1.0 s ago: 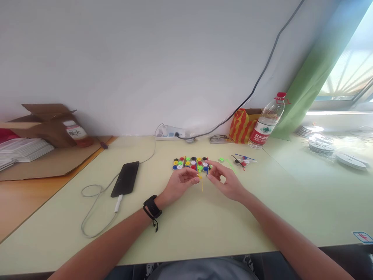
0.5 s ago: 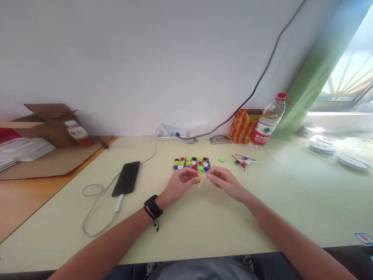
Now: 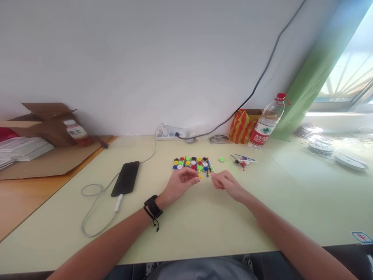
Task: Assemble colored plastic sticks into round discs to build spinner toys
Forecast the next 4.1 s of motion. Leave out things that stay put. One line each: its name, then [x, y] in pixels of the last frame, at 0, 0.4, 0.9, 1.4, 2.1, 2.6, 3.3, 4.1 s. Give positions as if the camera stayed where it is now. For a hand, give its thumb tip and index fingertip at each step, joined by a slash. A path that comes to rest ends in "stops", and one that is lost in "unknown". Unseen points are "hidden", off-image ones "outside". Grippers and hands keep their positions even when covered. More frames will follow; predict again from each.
yellow disc-and-stick spinner: [200, 176] [202, 177] [201, 176] [201, 176] [201, 178] [201, 178] [231, 162] hidden
left hand: [200, 181]/[198, 176] [201, 182]/[199, 178] [200, 180]/[198, 176] [200, 181]/[199, 177] [201, 181]/[199, 177] [201, 181]/[199, 177] [201, 180]/[202, 179] [203, 182]/[203, 183]
right hand: [210, 174]/[220, 188] [204, 183]/[206, 174] [206, 179]/[206, 162] [205, 180]/[206, 175] [208, 182]/[206, 168] [204, 182]/[205, 179] [232, 166]/[234, 169] [234, 168]/[231, 171]

